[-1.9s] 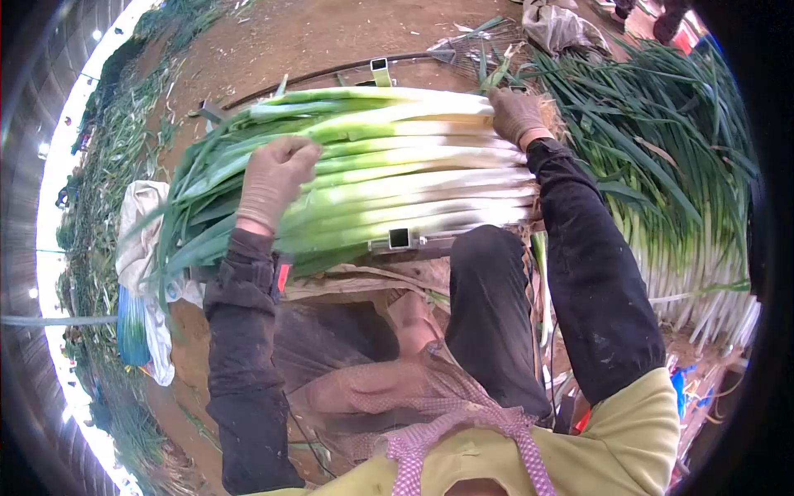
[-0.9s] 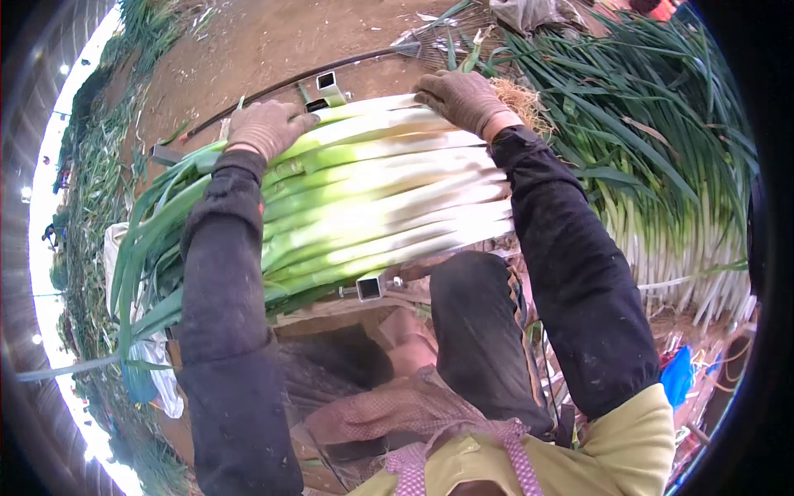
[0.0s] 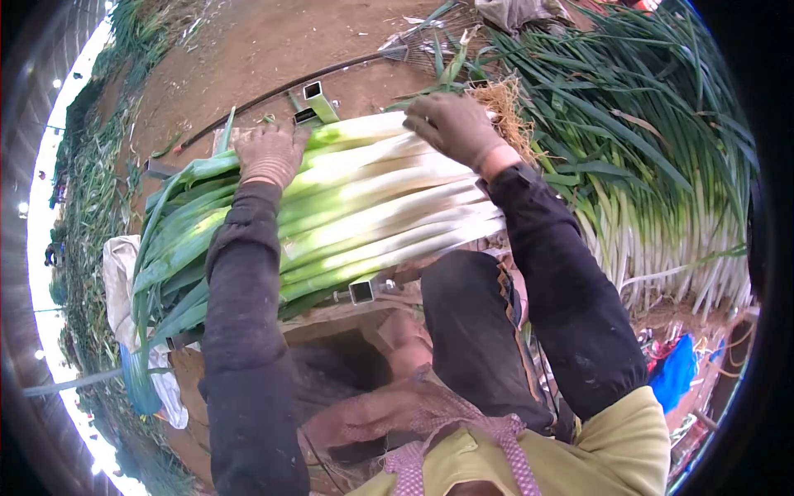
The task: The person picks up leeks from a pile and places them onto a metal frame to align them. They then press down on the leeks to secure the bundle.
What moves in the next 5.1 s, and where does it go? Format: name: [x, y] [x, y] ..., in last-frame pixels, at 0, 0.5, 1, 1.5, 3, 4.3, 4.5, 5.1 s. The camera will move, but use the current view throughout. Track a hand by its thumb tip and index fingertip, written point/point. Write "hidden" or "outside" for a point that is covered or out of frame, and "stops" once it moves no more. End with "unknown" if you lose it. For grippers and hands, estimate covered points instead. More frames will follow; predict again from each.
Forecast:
pair of leeks: [530, 254] [530, 254] [530, 254] [530, 254] [530, 254] [530, 254] [530, 254] [520, 229]
left hand: [301, 132]/[283, 131] [304, 183]/[304, 147] [315, 160]/[295, 132] [316, 158]/[298, 128] [256, 223]/[232, 192] [287, 171]/[266, 144] [274, 176]/[264, 145] [469, 175]/[452, 127]
right hand: [409, 125]/[414, 113] [405, 154]/[399, 135] [488, 142]/[486, 125] [535, 130]/[531, 111] [398, 167]/[405, 127] [525, 173]/[526, 150] [569, 248]/[569, 242] [539, 301]/[546, 296]

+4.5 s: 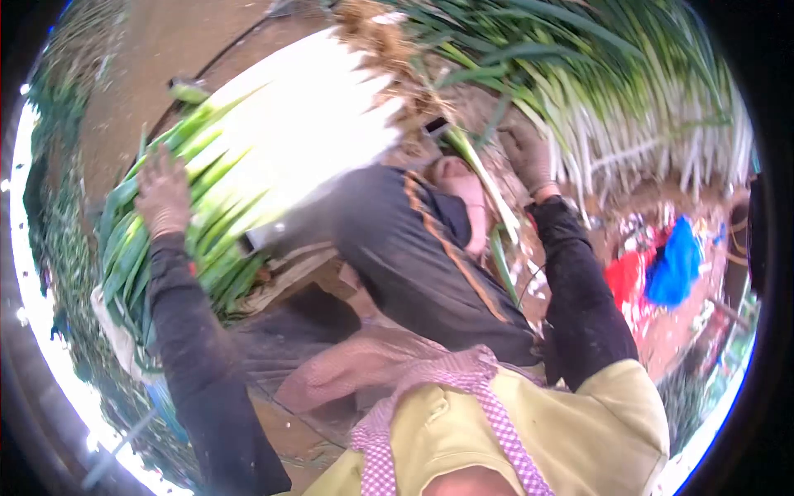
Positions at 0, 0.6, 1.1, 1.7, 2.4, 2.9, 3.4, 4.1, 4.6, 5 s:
pair of leeks: [462, 146] [456, 134] [462, 129] [515, 144] [528, 152] [153, 145] [224, 219] [250, 204] stops
left hand: [181, 169]/[164, 147] [268, 90]/[236, 56] [504, 131]/[486, 133] [514, 138]/[511, 144] [525, 116]/[518, 112] [35, 203]/[39, 156] [188, 260]/[169, 247] [233, 248]/[228, 228] [221, 233]/[208, 222] [226, 223]/[220, 218]
right hand: [502, 136]/[501, 130] [498, 203]/[505, 197] [506, 211]/[505, 200] [570, 254]/[552, 253] [564, 318]/[549, 277] [427, 147]/[408, 79] [354, 149]/[329, 111] [379, 151]/[365, 137] [357, 160]/[348, 141] [352, 149]/[351, 141]

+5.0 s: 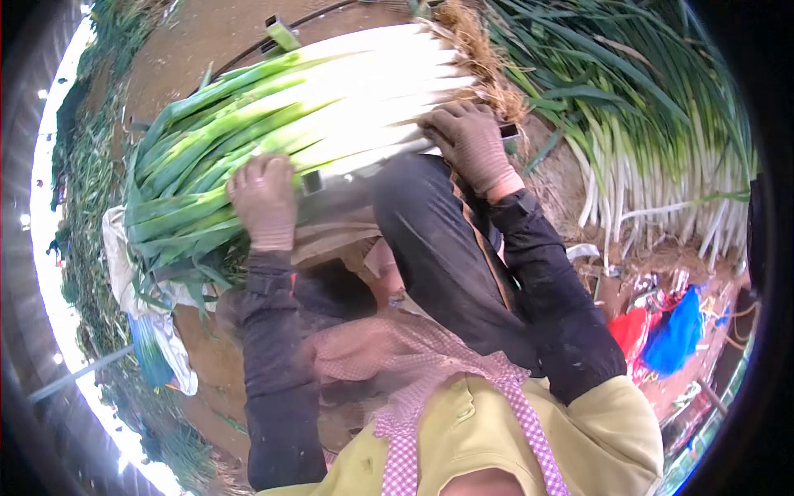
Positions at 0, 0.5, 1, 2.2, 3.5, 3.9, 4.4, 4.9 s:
pair of leeks: hidden hidden [616, 147] [597, 136] [585, 168] [577, 164] [585, 169] [607, 172]
thin bent leek: [685, 205] [685, 205] [685, 205] [683, 201] [645, 267] [612, 316] hidden hidden
left hand: [284, 165]/[280, 158] [244, 155]/[236, 150] [234, 157]/[225, 154] [226, 161]/[218, 152] [594, 180]/[592, 182] [595, 176]/[597, 182] [605, 176]/[598, 177] [636, 129]/[615, 103]
right hand: [427, 130]/[427, 123] [434, 104]/[434, 97] [572, 147]/[577, 136] [588, 229]/[595, 225] [590, 291]/[590, 274] [624, 330]/[616, 320] [595, 331]/[587, 322] [593, 334]/[592, 318]

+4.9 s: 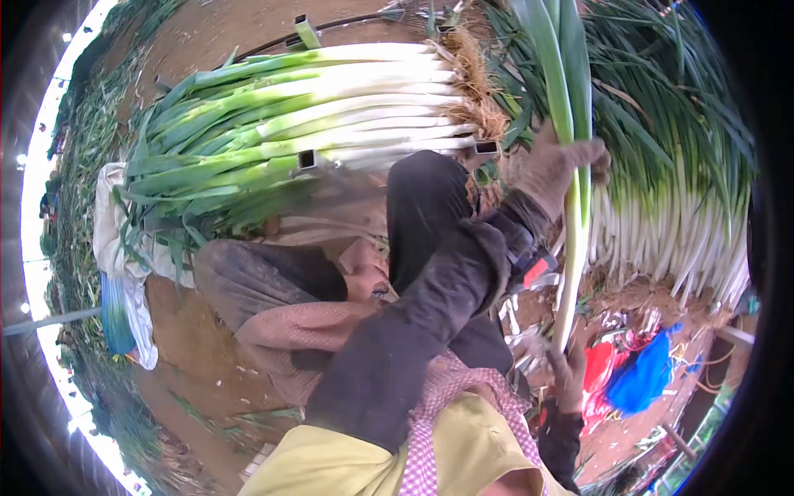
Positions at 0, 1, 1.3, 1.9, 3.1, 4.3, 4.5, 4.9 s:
pair of leeks: [577, 192] [293, 130] [296, 127] [292, 133] [307, 137] [295, 138] stops
left hand: [601, 147]/[587, 127] [271, 115]/[259, 109] [273, 114]/[262, 114] [271, 111]/[261, 113] [277, 121]/[268, 125] [274, 111]/[266, 89] [268, 111]/[263, 89] [262, 113]/[261, 90]
right hand: [553, 346]/[554, 333] [456, 121]/[456, 99] [496, 93]/[509, 87] [471, 53]/[486, 55] [401, 80]/[416, 65] [544, 136]/[551, 124] [576, 206]/[583, 202] [594, 218]/[612, 207]

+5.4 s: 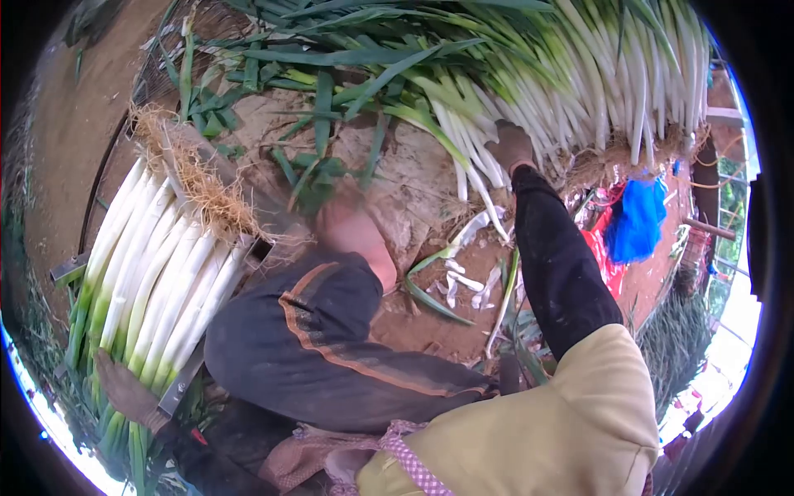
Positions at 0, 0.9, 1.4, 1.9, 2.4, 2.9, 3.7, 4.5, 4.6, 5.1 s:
small bunch of leeks: hidden hidden hidden hidden hidden [410, 129] [407, 126] [380, 123] [372, 126] [409, 254]
left hand: [114, 365]/[98, 348] [117, 366]/[101, 350] [116, 367]/[100, 353] [117, 368]/[100, 352] [118, 367]/[101, 351] [118, 369]/[102, 353] [117, 368]/[102, 353] [120, 367]/[102, 352] [121, 367]/[102, 352] [134, 426]/[115, 382]
right hand: [490, 144]/[498, 126] [455, 126]/[469, 108] [465, 126]/[479, 99] [421, 139]/[459, 109] [419, 149]/[432, 138] [476, 139]/[480, 112] [410, 148]/[413, 138] [386, 163]/[404, 144] [383, 178]/[395, 158] [440, 345]/[438, 326]

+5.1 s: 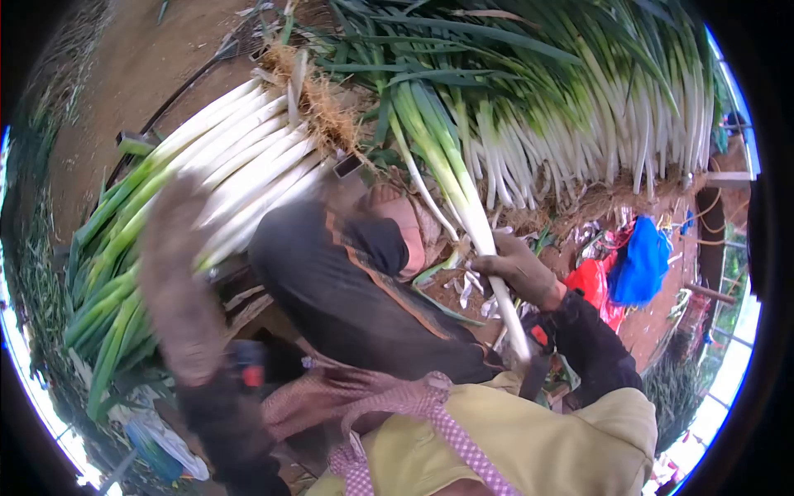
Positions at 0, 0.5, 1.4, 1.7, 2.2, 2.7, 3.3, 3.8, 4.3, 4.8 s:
small bunch of leeks: [462, 192] [514, 277] [442, 189] [438, 181] [437, 181] [426, 159] [321, 109] [151, 236] [169, 214] [153, 227]
left hand: [195, 218]/[195, 183] [535, 261]/[525, 242] [440, 149]/[450, 152] [422, 139]/[434, 144] [425, 138]/[435, 143] [435, 143]/[446, 155] [133, 111]/[157, 49] [130, 285]/[130, 276] [153, 232]/[143, 232] [112, 246]/[100, 239]
right hand: [477, 263]/[474, 259] [526, 412]/[515, 368] [514, 314]/[501, 288] [521, 359]/[517, 342] [516, 343]/[511, 336] [486, 301]/[497, 261] [479, 263]/[481, 220] [277, 136]/[248, 123] [253, 150]/[225, 133] [235, 145]/[228, 120]

